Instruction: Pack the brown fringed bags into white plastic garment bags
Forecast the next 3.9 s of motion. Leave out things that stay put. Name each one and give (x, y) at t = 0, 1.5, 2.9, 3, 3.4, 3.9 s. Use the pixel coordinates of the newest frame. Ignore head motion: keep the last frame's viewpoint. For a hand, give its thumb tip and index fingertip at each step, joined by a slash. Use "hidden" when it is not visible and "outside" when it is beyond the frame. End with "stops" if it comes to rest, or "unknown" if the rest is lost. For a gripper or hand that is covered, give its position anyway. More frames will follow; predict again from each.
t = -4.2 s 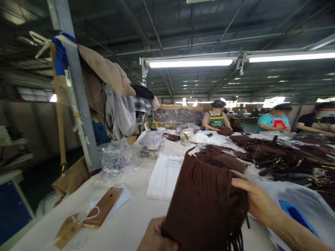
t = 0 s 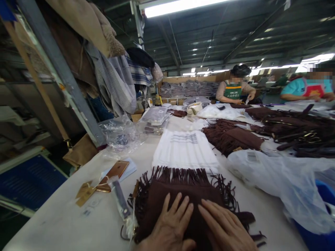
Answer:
brown fringed bag with wrist strap: (183, 209) (189, 215) (188, 208) (187, 207) (188, 206) (190, 209)
left hand: (189, 238)/(192, 209) (194, 239)/(201, 227) (131, 206)/(141, 200) (126, 207)/(140, 195) (123, 211)/(132, 200) outside/(110, 238)
right hand: (206, 223)/(196, 203) (216, 214)/(219, 201) (207, 217)/(196, 206) stops

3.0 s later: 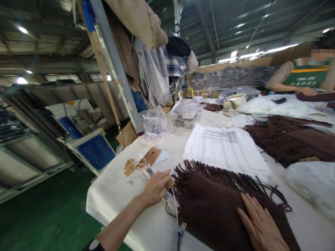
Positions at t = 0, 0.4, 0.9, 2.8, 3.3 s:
brown fringed bag with wrist strap: (225, 208) (226, 208) (228, 211) (228, 204) (232, 211)
left hand: (162, 187)/(173, 180) (159, 190)/(166, 183) (134, 235)/(149, 207) (242, 220)/(224, 184) (247, 225)/(249, 201)
right hand: (252, 228)/(235, 211) (251, 227)/(235, 212) (254, 229)/(237, 213) (249, 225)/(236, 211) (257, 216)/(247, 199)

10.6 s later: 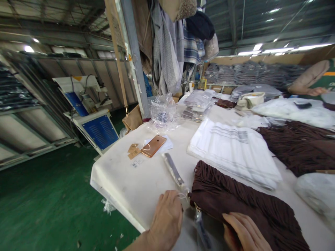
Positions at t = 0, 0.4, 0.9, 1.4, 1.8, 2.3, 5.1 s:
brown fringed bag with wrist strap: (243, 208) (245, 209) (250, 212) (249, 214) (249, 215) (251, 214) (253, 213)
left hand: (177, 208)/(183, 207) (193, 210)/(200, 208) unknown

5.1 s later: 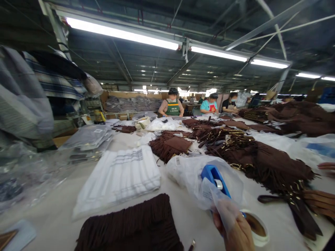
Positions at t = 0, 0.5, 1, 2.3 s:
small translucent plastic bag: (219, 204) outside outside (129, 230)

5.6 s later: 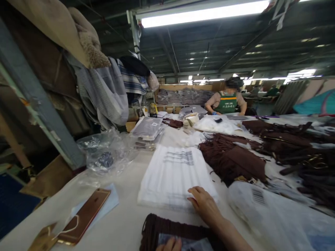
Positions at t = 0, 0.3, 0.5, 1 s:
right hand: (192, 197)/(187, 193) (183, 196)/(180, 187) (184, 195)/(181, 190) (183, 189)/(184, 193)

